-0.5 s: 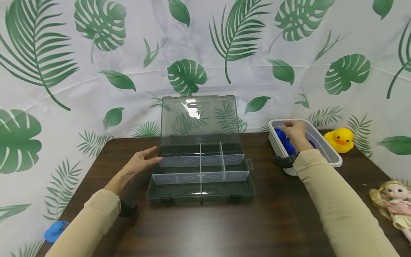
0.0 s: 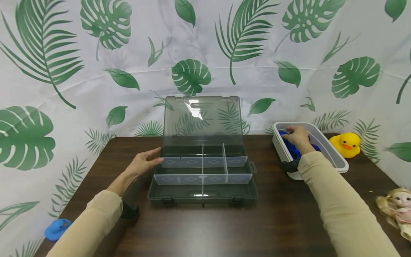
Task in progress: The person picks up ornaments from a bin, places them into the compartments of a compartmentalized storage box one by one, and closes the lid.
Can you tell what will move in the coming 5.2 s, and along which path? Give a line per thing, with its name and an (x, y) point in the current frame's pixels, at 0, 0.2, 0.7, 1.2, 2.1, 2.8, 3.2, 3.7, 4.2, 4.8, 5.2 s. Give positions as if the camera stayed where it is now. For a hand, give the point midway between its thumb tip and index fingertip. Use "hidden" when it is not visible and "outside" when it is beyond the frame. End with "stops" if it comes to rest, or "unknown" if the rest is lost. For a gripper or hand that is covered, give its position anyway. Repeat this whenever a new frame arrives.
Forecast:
matte blue ball ornament: (283, 134) (284, 135) (285, 132) (277, 116) (194, 144) (186, 155) stops
matte blue ball ornament: (301, 138) (301, 138) (301, 138) (301, 138) (301, 138) (301, 138) (301, 138) (301, 138) (297, 137) (292, 137) (289, 137)
right hand: (287, 133) (286, 134) (289, 129) (281, 113) (198, 141) (205, 139) (263, 119) (303, 127) (305, 130) (298, 135) (292, 134)

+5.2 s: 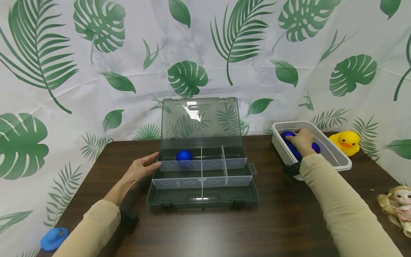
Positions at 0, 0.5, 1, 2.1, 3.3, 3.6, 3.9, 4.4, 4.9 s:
matte blue ball ornament: (288, 137) (288, 134) (282, 118) (212, 151) (212, 157) stops
right hand: (290, 134) (292, 132) (288, 115) (219, 149) (272, 128) (295, 134) (298, 141) (295, 145) (297, 142)

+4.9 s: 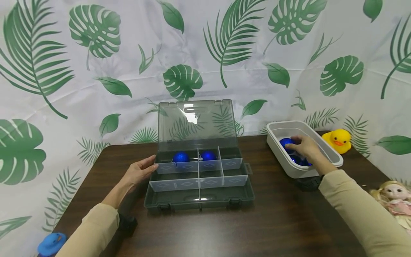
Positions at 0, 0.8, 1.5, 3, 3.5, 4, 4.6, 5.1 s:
matte blue ball ornament: (286, 145) (245, 138) (230, 150) (229, 155) stops
shiny blue ball ornament: (303, 146) (303, 146) (303, 146) (303, 146) (300, 147) (295, 147) (292, 137) (242, 131)
right hand: (290, 141) (251, 134) (235, 147) (303, 134) (303, 140) (299, 144) (296, 134) (247, 130)

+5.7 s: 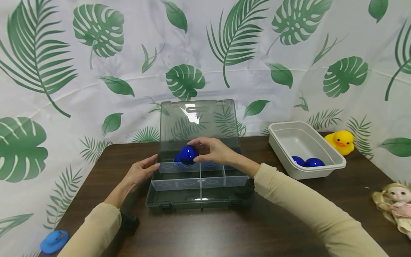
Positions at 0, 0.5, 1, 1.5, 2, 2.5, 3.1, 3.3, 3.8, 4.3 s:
shiny blue ball ornament: (189, 154) (183, 168) (182, 174) stops
shiny blue ball ornament: (298, 161) (298, 161) (298, 161) (298, 161) (298, 161) (297, 160) (295, 156) (297, 146) (258, 136) (220, 157)
right hand: (194, 153) (187, 165) (193, 160) (247, 139) (296, 148) (295, 155) (295, 152) (299, 141) (263, 133) (223, 154)

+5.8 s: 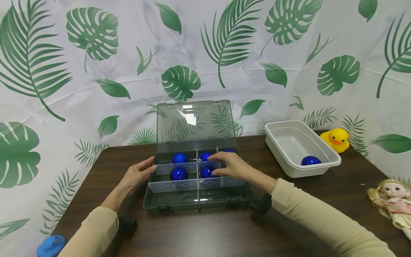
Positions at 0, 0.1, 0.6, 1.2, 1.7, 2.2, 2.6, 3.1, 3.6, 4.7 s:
shiny blue ball ornament: (311, 161) (311, 161) (311, 161) (311, 161) (311, 161) (301, 159) (294, 141) (268, 133) (235, 158) (227, 150)
left hand: (157, 162) (157, 162) (157, 162) (157, 162) (157, 162) (157, 162) (157, 162) (157, 162) (157, 161) (150, 140)
right hand: (212, 166) (215, 163) (271, 142) (303, 147) (302, 149) (300, 155) (296, 136) (273, 128) (240, 153) (241, 130)

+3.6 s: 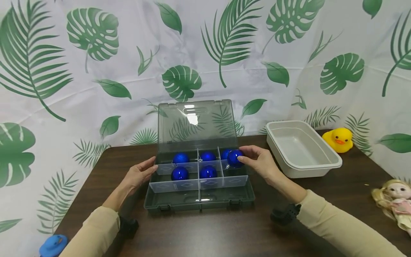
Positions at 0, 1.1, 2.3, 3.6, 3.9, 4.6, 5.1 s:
translucent storage box lid: (196, 123) (196, 123) (193, 116) (199, 149) stops
shiny blue ball ornament: (236, 158) (228, 150) stops
left hand: (158, 161) (151, 140) (152, 118) (161, 156) (164, 158) (219, 160) (231, 163)
right hand: (241, 153) (242, 130) (237, 116) (243, 152) (243, 152) (244, 154) (249, 157)

